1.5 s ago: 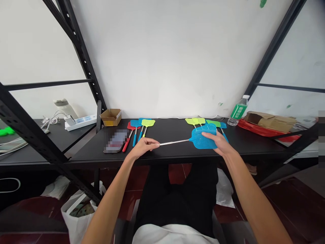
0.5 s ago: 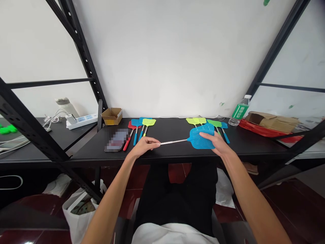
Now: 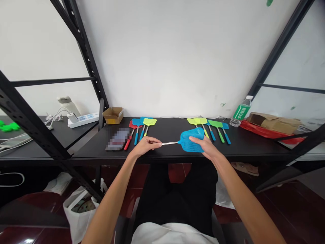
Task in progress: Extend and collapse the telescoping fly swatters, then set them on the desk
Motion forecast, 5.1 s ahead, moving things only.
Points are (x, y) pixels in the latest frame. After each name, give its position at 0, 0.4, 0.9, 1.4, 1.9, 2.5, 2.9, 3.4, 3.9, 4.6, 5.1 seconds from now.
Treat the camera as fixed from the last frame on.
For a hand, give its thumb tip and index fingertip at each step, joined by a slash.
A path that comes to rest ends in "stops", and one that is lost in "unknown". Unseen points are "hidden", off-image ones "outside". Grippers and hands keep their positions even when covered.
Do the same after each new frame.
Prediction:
blue telescoping fly swatter: (182, 142) (181, 142) (180, 143) (181, 143) (185, 136) (207, 126) (217, 125) (212, 123) (199, 118) (186, 119) (194, 124)
right hand: (190, 137)/(189, 135) (188, 137)/(187, 136) (187, 138)/(186, 136) (190, 146)/(187, 142) (198, 139)/(199, 139) (224, 120)/(224, 123) (241, 116)/(236, 124) (214, 122)/(213, 125) (195, 130)/(193, 129) (189, 138)/(188, 139) (195, 134)/(196, 129)

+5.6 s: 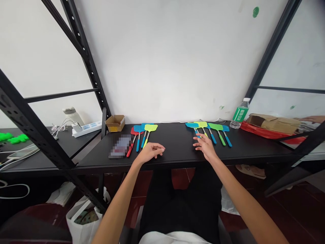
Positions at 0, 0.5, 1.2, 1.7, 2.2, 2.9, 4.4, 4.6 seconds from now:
yellow-green telescoping fly swatter: (149, 132) (149, 132) (149, 132) (149, 132) (149, 132) (149, 132) (169, 136) (172, 138)
left hand: (164, 150)/(165, 150) (165, 149)/(165, 151) (164, 149)/(165, 150) (164, 149)/(165, 151) (164, 149)/(165, 151) (156, 145)/(156, 140) (153, 148)/(161, 142) (152, 149)/(161, 141)
right hand: (196, 138)/(196, 135) (195, 138)/(194, 136) (194, 140)/(195, 132) (194, 140)/(196, 132) (194, 140)/(196, 133) (193, 140)/(191, 139) stops

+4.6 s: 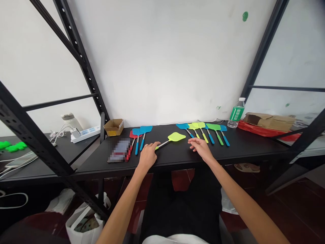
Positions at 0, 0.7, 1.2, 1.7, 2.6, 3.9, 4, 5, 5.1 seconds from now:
yellow-green telescoping fly swatter: (171, 140) (176, 142) (176, 141) (174, 140) (177, 143) (179, 146) stops
left hand: (150, 152)/(159, 144) (161, 149)/(161, 144) (159, 149)/(159, 148) (157, 148)/(158, 147) (154, 148)/(158, 149) (163, 149)/(161, 147) stops
right hand: (191, 142)/(188, 141) (191, 140)/(192, 133) (191, 140)/(193, 132) (190, 140)/(190, 135) (189, 144)/(189, 140) (189, 144)/(187, 141) stops

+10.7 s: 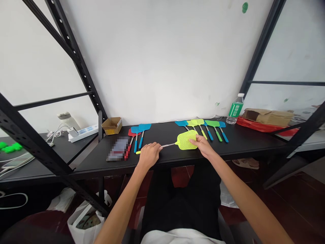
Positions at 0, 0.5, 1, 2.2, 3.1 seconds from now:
right hand: (189, 141)/(186, 136) (189, 140)/(186, 136) (190, 140)/(186, 135) (190, 140)/(187, 136) (158, 176)/(159, 171)

